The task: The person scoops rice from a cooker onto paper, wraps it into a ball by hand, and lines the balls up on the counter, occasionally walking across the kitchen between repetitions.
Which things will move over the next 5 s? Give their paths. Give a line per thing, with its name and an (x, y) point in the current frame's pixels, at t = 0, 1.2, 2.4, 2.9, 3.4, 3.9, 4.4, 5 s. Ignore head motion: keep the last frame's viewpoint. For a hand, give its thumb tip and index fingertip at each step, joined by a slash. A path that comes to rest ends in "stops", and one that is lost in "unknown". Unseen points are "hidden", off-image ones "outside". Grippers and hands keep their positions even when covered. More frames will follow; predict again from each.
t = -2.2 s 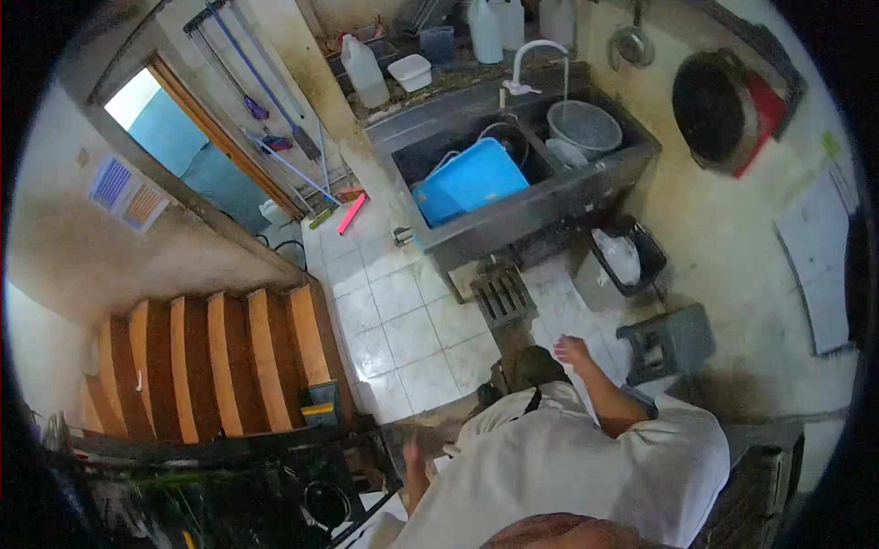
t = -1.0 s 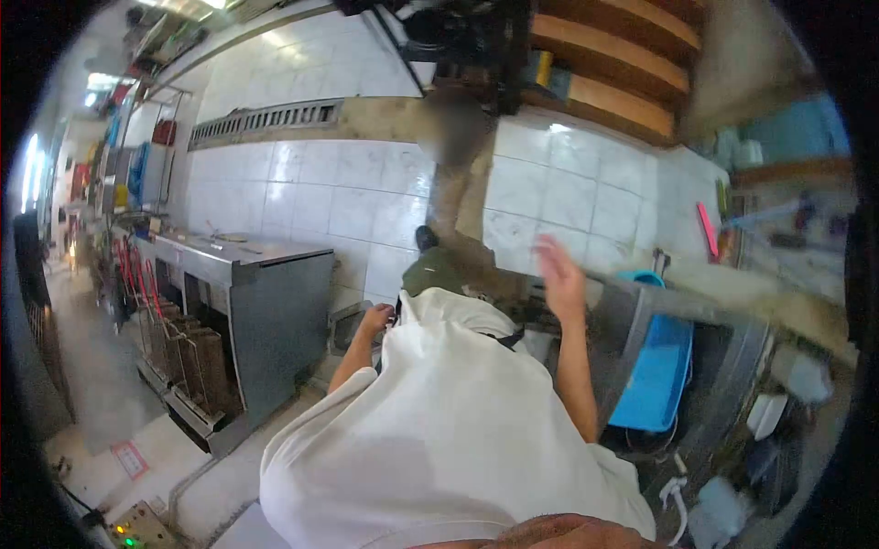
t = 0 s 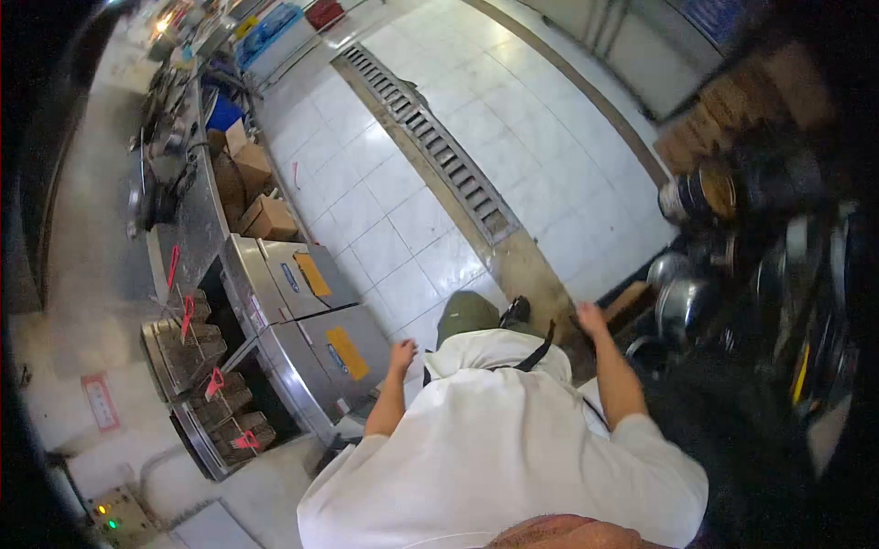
left hand: (413, 341)/(416, 342) (414, 45)/(412, 52) outside outside outside outside outside outside
right hand: (578, 305)/(579, 305) outside outside outside outside outside outside outside

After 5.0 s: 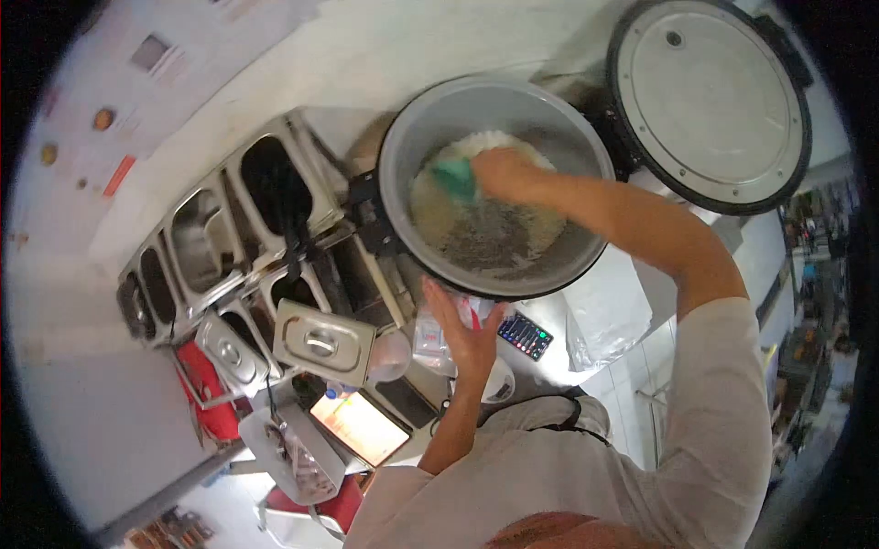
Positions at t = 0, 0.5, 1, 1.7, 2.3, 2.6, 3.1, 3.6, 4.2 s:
teal plastic rice scoop: (457, 177) (455, 210) (464, 245) (449, 239) (458, 232) (447, 231) (523, 208) (630, 294) (617, 297)
left hand: (496, 308)/(433, 280) (488, 308)/(435, 277) (482, 311)/(438, 281) (489, 306)/(432, 276) (489, 302)/(431, 274) (492, 301)/(435, 274) (482, 339)/(445, 319) (605, 342)/(585, 321) (612, 344)/(591, 314)
right hand: (489, 181)/(489, 174) (490, 201)/(494, 199) (503, 228)/(503, 225) (489, 237)/(489, 234) (497, 222)/(497, 214) (468, 227)/(468, 218) (563, 213)/(584, 226) (656, 298)/(645, 290) (641, 309)/(637, 296)

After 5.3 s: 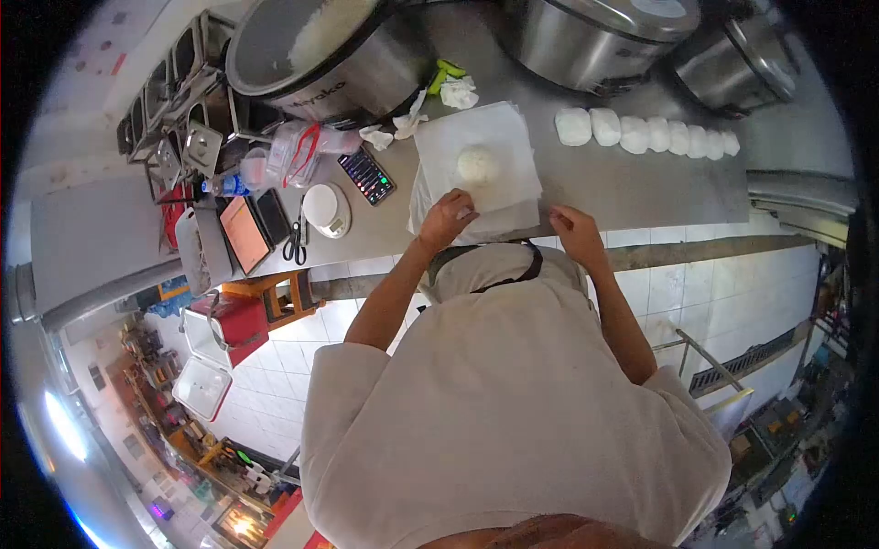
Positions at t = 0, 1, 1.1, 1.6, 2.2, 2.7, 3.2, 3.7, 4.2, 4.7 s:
white paper rice wrap: (477, 165) (475, 162) (474, 162) (472, 161) (474, 164) (478, 168) (474, 162) (477, 171) (492, 189) (567, 167)
left hand: (475, 216)/(471, 207) (435, 183)/(437, 194) (426, 175)/(436, 192) (443, 165)/(431, 167) (467, 152)/(464, 135) (470, 192)/(475, 169) (446, 178)/(444, 169) (453, 186)/(453, 178) (477, 200)/(479, 179) (580, 176)/(568, 160)
right hand: (551, 217)/(548, 205) (485, 213)/(478, 185) (481, 212)/(474, 179) (480, 211)/(475, 177) (478, 212)/(474, 179) (493, 191)/(483, 165) (501, 164)/(502, 155) (499, 180)/(498, 161) (505, 165)/(500, 176) (578, 158)/(565, 164)

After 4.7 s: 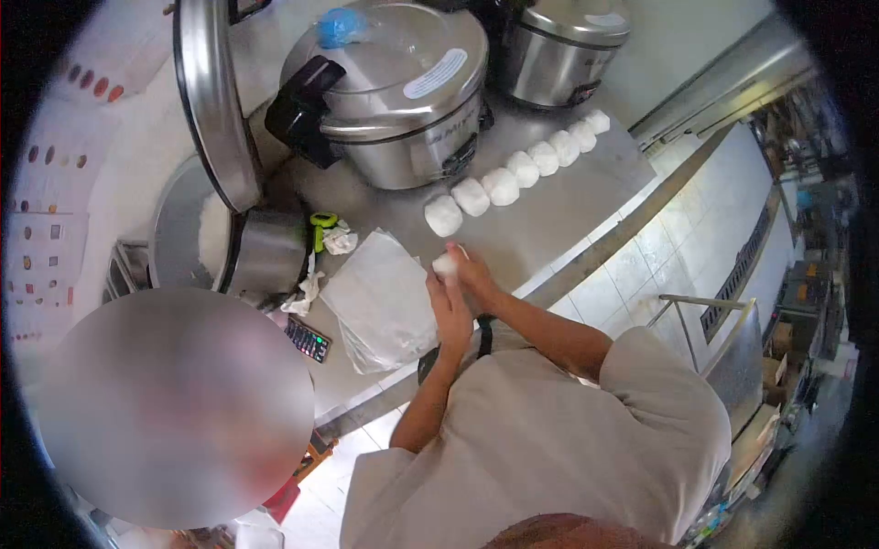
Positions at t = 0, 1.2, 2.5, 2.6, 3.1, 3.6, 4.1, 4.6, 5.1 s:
teal plastic rice scoop: (232, 269) (232, 269) (204, 268) (197, 271) (224, 257) (230, 250) (242, 244) (228, 253) (246, 235)
white paper rice wrap: (445, 265) (467, 247) stops
left hand: (450, 276)/(438, 265) (235, 374)/(220, 368) (209, 354)/(203, 346) (209, 350)/(201, 342) (223, 328)/(193, 327) (234, 314)/(195, 321) (229, 315)/(196, 320) (231, 315)/(194, 321) (236, 317)/(198, 322)
right hand: (451, 251)/(448, 257) (181, 257)/(179, 249) (196, 259)/(192, 244) (191, 255)/(191, 242) (213, 237)/(214, 233) (223, 239)/(225, 233) (233, 235)/(234, 228) (225, 258)/(229, 247) (230, 230)/(232, 225)

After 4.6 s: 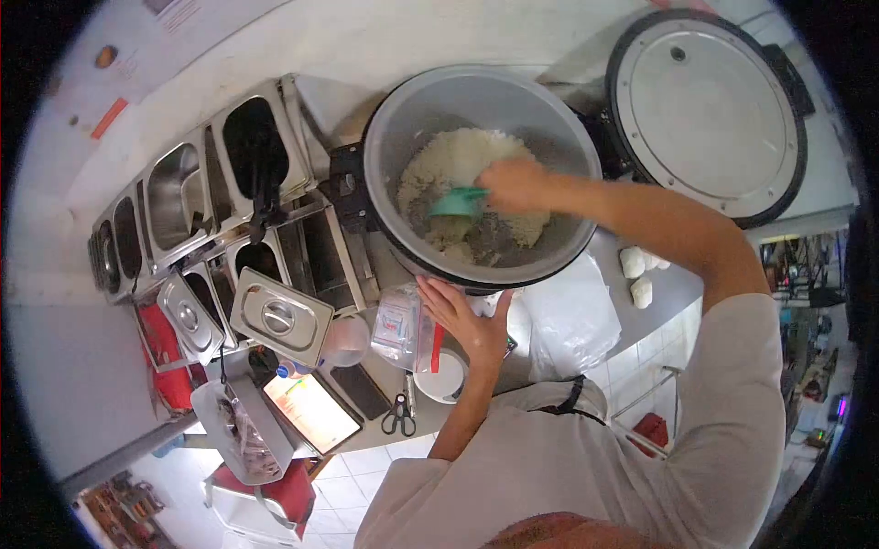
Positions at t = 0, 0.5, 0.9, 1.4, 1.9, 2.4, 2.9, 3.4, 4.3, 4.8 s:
teal plastic rice scoop: (457, 203) (511, 200) (498, 243) (479, 200) (599, 265) (553, 311) (563, 301) (470, 186) (462, 198) (462, 198)
left hand: (511, 292)/(430, 279) (507, 295)/(432, 283) (507, 297)/(436, 282) (509, 297)/(437, 282) (524, 364)/(514, 345) (572, 360)/(551, 322) (567, 361)/(554, 332) (592, 359)/(587, 349) (600, 348)/(598, 348) (562, 344)/(551, 352)
right hand: (497, 212)/(496, 201) (538, 189)/(538, 184) (533, 234)/(530, 226) (529, 182)/(543, 197) (643, 300)/(619, 307) (605, 340)/(601, 326) (619, 335)/(620, 316) (629, 278)/(630, 248) (623, 334)/(622, 324) (614, 303)/(612, 296)

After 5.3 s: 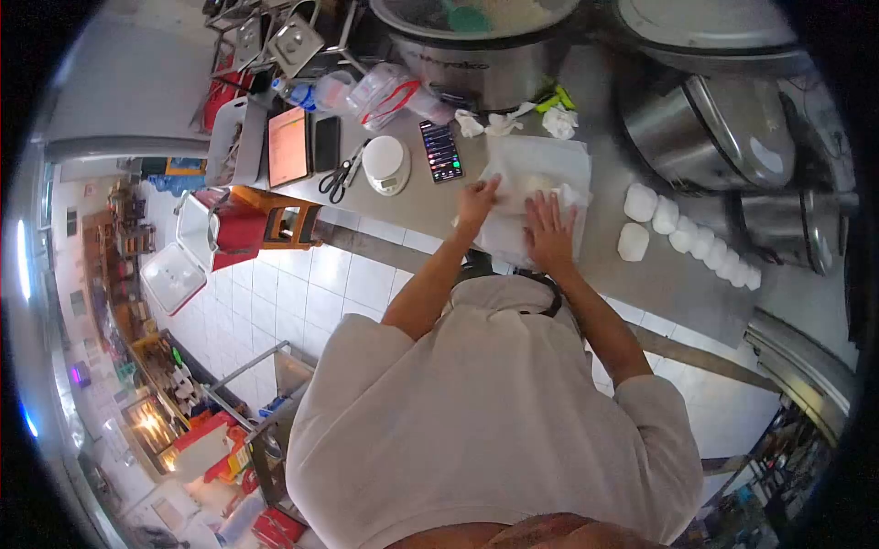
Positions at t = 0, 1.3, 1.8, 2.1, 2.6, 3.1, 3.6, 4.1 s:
white paper rice wrap: (533, 192) (538, 197) (538, 189) (537, 191) (548, 208) (619, 257) (658, 258) hidden
left hand: (500, 180)/(492, 201) (524, 214)/(534, 193) (507, 194)/(508, 184) (513, 202)/(515, 196) (534, 217)/(544, 201) (612, 251)/(617, 237) (650, 279)/(658, 241) (399, 152)/(389, 131)
right hand: (529, 231)/(531, 199) (549, 222)/(547, 191) (560, 200)/(562, 189) (560, 205)/(560, 196) (574, 194)/(561, 197) (652, 251)/(638, 247) (674, 245)/(676, 253) outside

